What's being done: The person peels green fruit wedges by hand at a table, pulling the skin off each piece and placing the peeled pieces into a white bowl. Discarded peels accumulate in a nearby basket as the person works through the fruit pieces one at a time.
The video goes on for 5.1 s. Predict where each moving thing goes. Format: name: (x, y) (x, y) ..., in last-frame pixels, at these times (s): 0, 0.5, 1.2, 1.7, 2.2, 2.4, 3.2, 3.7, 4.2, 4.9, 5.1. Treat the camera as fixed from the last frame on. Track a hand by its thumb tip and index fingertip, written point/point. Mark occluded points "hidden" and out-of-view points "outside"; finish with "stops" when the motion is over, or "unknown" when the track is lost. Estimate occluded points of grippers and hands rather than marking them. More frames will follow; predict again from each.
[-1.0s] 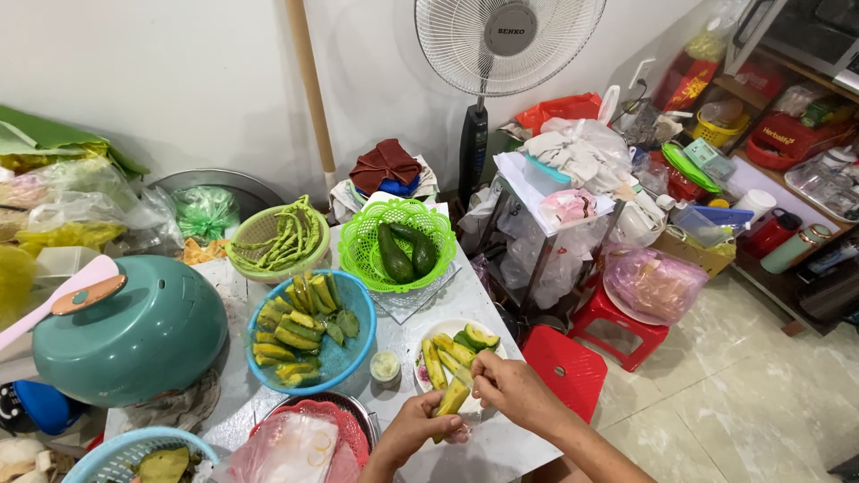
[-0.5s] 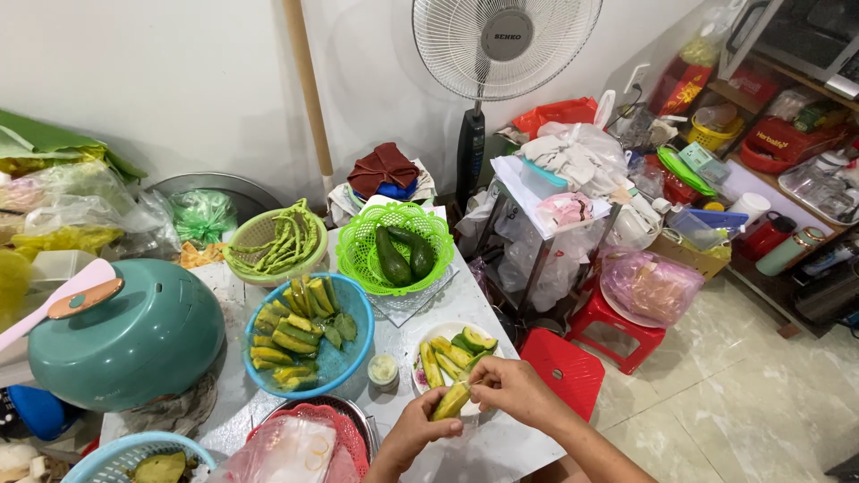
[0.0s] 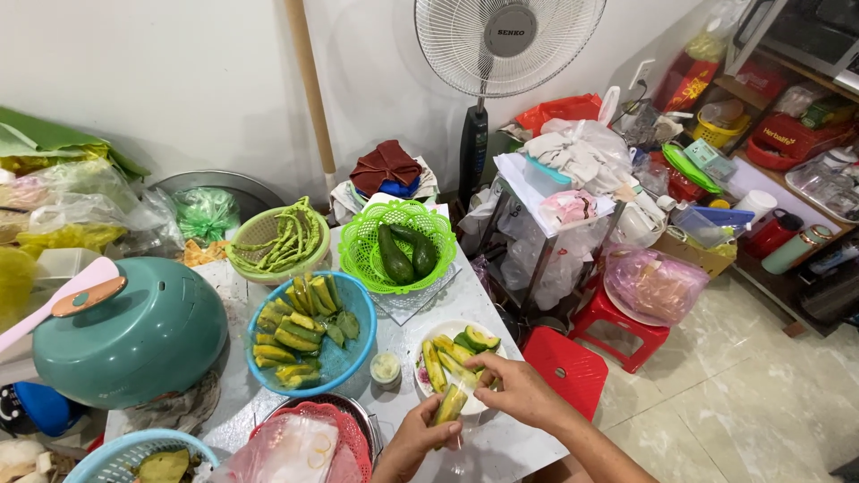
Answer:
clear plastic bag with green fruit wedge: (450, 407) (424, 446) (404, 451) (402, 451) (404, 448) (404, 444) (436, 427) (437, 422) (438, 421) (435, 414) (434, 413)
long yellow-green fruit wedge: (434, 365) (434, 365) (434, 365) (434, 365) (442, 366) (442, 358) (446, 334) (447, 367) (444, 390) (437, 406) (433, 407)
left hand: (458, 426)/(461, 403) (434, 470)/(431, 436) (415, 471)/(409, 435) (413, 471)/(405, 437) (418, 466)/(410, 434) (418, 461)/(410, 429) (448, 446)/(441, 414) (451, 436)/(445, 409) (430, 410)/(443, 398) (435, 401)/(440, 378) (425, 386)/(443, 373)
right hand: (478, 395)/(467, 366) (462, 391)/(462, 384) (445, 359)/(448, 341) (436, 360)/(440, 339) (436, 366)/(435, 355) (444, 355)/(443, 347) (459, 327)/(458, 319) (456, 357)/(456, 347) (453, 378)/(456, 368) (452, 397)/(440, 387) (453, 396)/(432, 383)

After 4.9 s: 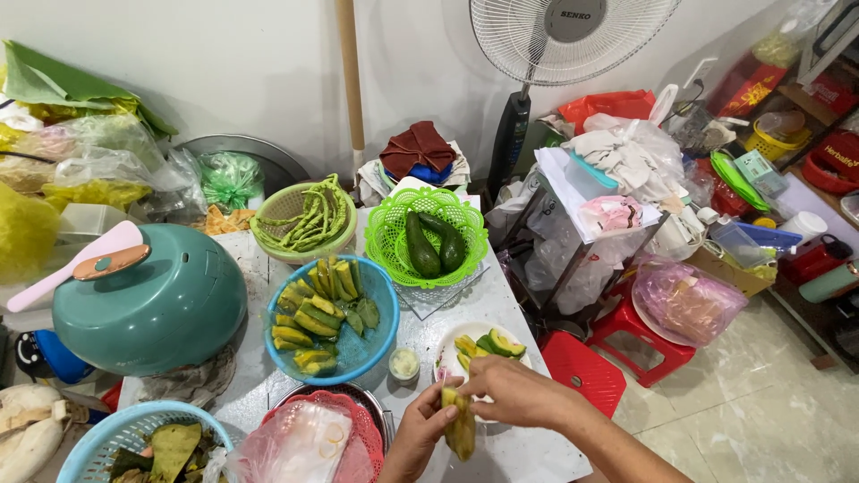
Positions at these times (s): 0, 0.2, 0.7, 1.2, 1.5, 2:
clear plastic bag with green fruit wedge: (452, 421) (452, 421) (448, 426) (466, 432) (439, 421) (415, 420)
long yellow-green fruit wedge: (464, 427) (463, 427) (462, 434) (479, 445) (455, 429) (432, 423)
left hand: (453, 407)/(458, 382) (443, 391)/(462, 377) (451, 383)/(471, 382) (463, 431)/(482, 406) (457, 438)/(458, 410) (437, 442)/(436, 409)
right hand: (473, 409)/(461, 396) (475, 409)/(453, 391) (484, 426)/(475, 417) (486, 412)/(473, 397) (483, 398)/(469, 382) (521, 371)/(518, 361)

